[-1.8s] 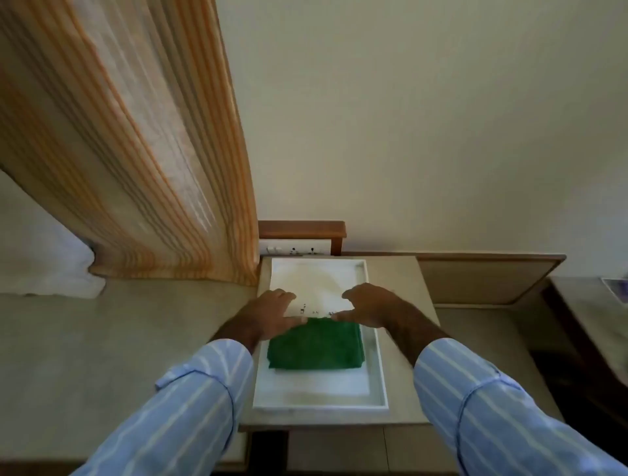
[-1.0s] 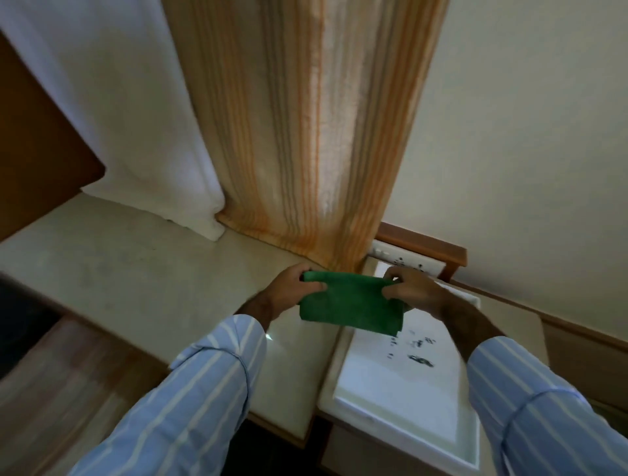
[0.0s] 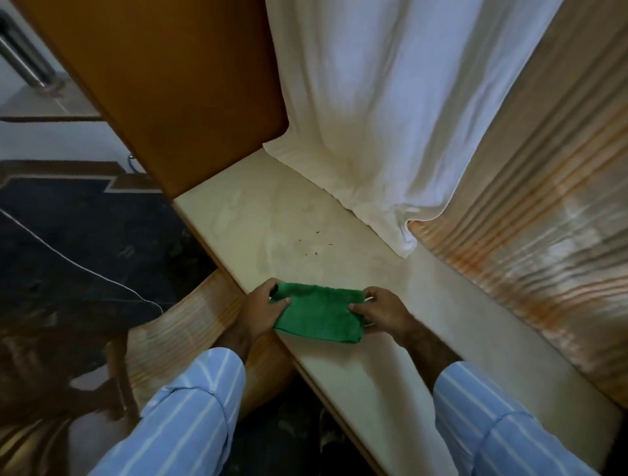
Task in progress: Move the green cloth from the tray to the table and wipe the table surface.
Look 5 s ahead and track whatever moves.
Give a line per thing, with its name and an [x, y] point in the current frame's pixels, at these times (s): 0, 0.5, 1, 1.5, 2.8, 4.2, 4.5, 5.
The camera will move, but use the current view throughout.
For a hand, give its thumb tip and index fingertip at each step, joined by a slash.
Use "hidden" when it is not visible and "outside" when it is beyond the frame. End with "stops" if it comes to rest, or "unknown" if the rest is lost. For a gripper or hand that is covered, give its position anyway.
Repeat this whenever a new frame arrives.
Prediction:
green folded cloth: [318, 312] [315, 282] [314, 275] [316, 212] [292, 218] [323, 250] [327, 208] [318, 245]
left hand: [288, 301]/[286, 295] [287, 270]/[286, 252] [334, 302]/[316, 282] [333, 224]/[321, 216] [312, 229]/[295, 221] [336, 277]/[326, 255] [346, 220]/[331, 211] [336, 280]/[322, 251]
right hand: [351, 308]/[356, 305] [342, 280]/[351, 282] [369, 280]/[368, 266] [369, 278]/[369, 264] [361, 278]/[369, 260] stops

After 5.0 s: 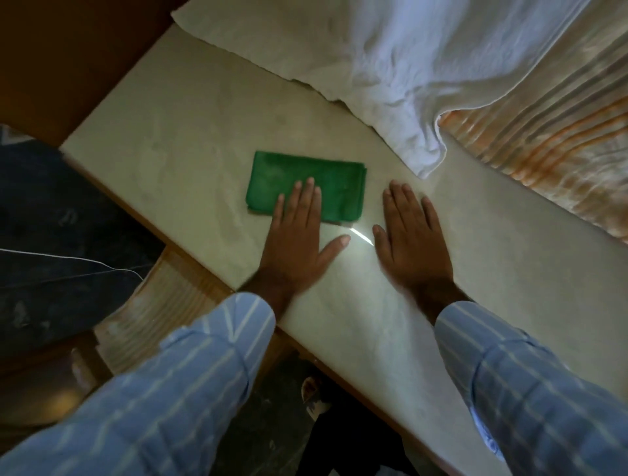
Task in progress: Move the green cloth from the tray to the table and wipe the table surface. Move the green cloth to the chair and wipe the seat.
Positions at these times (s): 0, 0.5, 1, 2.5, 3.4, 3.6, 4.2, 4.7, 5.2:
green folded cloth: [306, 185] [309, 203] [272, 232] [144, 327] [168, 340] [222, 381] [138, 328] [199, 382] [186, 294]
left hand: [345, 236]/[313, 192] [283, 199]/[261, 173] [258, 240]/[247, 228] [130, 347]/[107, 343] [164, 356]/[169, 333] [220, 400]/[227, 376] [138, 341]/[136, 324] [200, 398]/[198, 380] [191, 307]/[189, 289]
right hand: [379, 225]/[393, 189] [356, 230]/[372, 199] [300, 231]/[312, 204] [166, 302]/[168, 291] [215, 288]/[208, 267] [215, 288]/[207, 268] [214, 288]/[206, 268] [218, 287]/[211, 269] [230, 287]/[222, 269]

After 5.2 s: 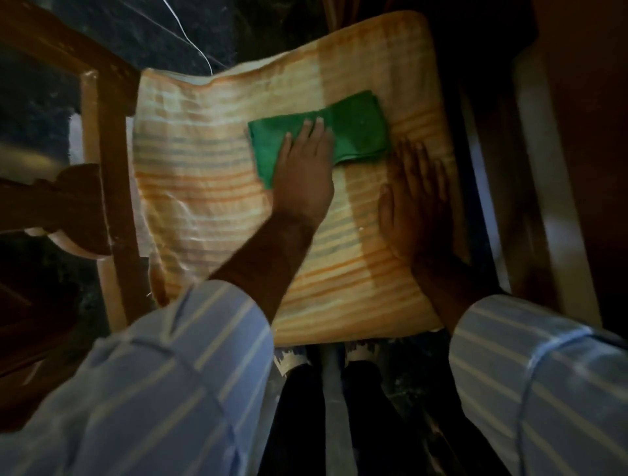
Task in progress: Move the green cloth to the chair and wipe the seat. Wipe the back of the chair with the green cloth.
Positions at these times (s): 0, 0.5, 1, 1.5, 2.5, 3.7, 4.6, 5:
green folded cloth: [318, 136] [351, 351] [203, 122] [289, 327] [257, 202] hidden hidden outside
left hand: [315, 164]/[323, 133] [337, 363]/[363, 347] [186, 142]/[193, 113] [279, 359]/[297, 322] [228, 199]/[182, 179] unknown
right hand: [390, 183]/[400, 144] [391, 184]/[399, 145] [329, 194]/[338, 149] [331, 192]/[340, 150] [285, 171]/[307, 172] unknown

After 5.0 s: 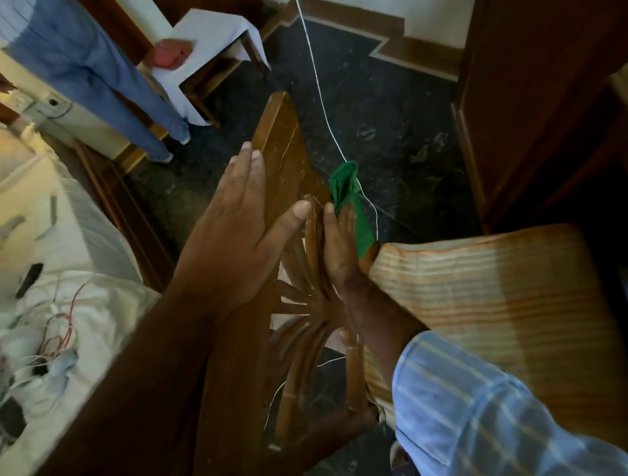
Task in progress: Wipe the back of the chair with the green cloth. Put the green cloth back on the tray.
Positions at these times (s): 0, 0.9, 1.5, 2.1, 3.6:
green folded cloth: [350, 204] [339, 188] [323, 161] [587, 157] hidden
left hand: [303, 201]/[255, 145] [305, 202]/[257, 147] [314, 196]/[280, 146] [530, 161]/[538, 128] unknown
right hand: [325, 205]/[345, 201] [320, 193]/[329, 191] [333, 200]/[327, 185] outside unknown

